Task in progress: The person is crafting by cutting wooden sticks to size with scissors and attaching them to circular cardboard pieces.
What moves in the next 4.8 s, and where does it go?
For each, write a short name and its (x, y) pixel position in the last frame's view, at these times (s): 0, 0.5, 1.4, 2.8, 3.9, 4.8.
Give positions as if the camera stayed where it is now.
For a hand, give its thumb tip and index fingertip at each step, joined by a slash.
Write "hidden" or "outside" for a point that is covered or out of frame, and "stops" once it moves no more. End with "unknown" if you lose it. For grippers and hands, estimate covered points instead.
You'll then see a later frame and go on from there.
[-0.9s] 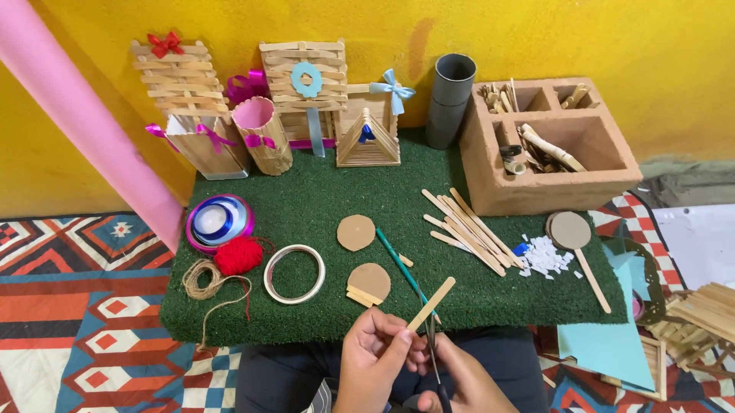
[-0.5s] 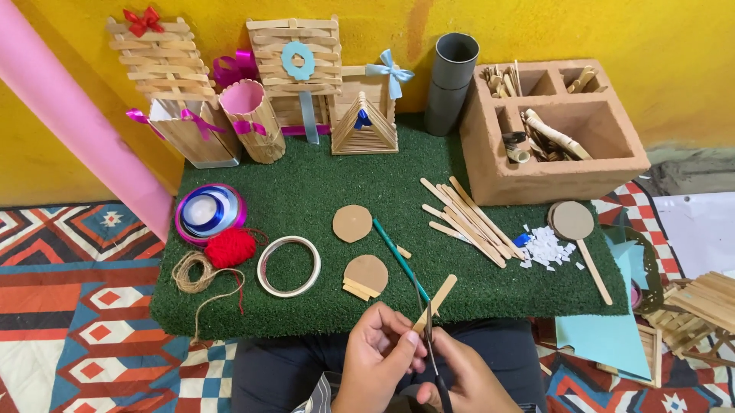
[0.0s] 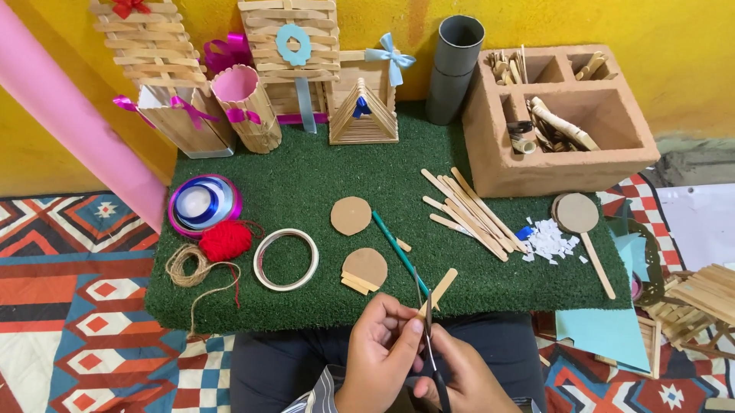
black-handled scissors: (430, 346) (432, 345) (430, 348) (439, 343) (468, 266) (442, 326)
wooden craft stick: (433, 298) (437, 299) (434, 301) (442, 301) (406, 288) (393, 292)
left hand: (418, 327)/(414, 321) (421, 325)/(415, 326) (415, 325)/(409, 326) (423, 319)/(415, 319) (393, 299)/(409, 276) (403, 290)/(416, 294)
right hand: (412, 385)/(405, 335) (415, 378)/(408, 333) (413, 378)/(421, 361) (421, 377)/(439, 366) (454, 299)/(491, 278) (427, 361)/(436, 329)

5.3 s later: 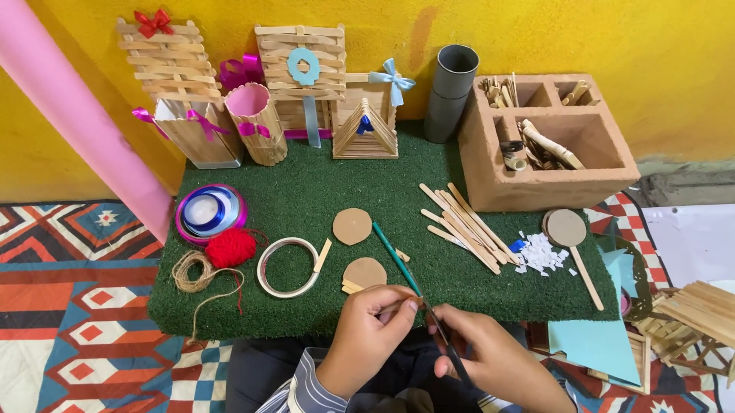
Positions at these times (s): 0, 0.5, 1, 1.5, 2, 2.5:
black-handled scissors: (442, 333) (437, 328) (450, 340) (443, 250) (438, 258) (438, 258)
wooden craft stick: (402, 303) (400, 303) (396, 302) (299, 276) (305, 278) (314, 279)
left hand: (413, 308)/(420, 308) (414, 304)/(422, 309) (408, 303)/(417, 301) (295, 290)/(299, 275) (297, 296)/(297, 285) (305, 298)/(305, 288)
right hand: (426, 364)/(435, 343) (419, 365)/(432, 344) (427, 354)/(443, 333) (451, 287)/(457, 268) (346, 275)/(323, 249) (337, 258)/(323, 243)

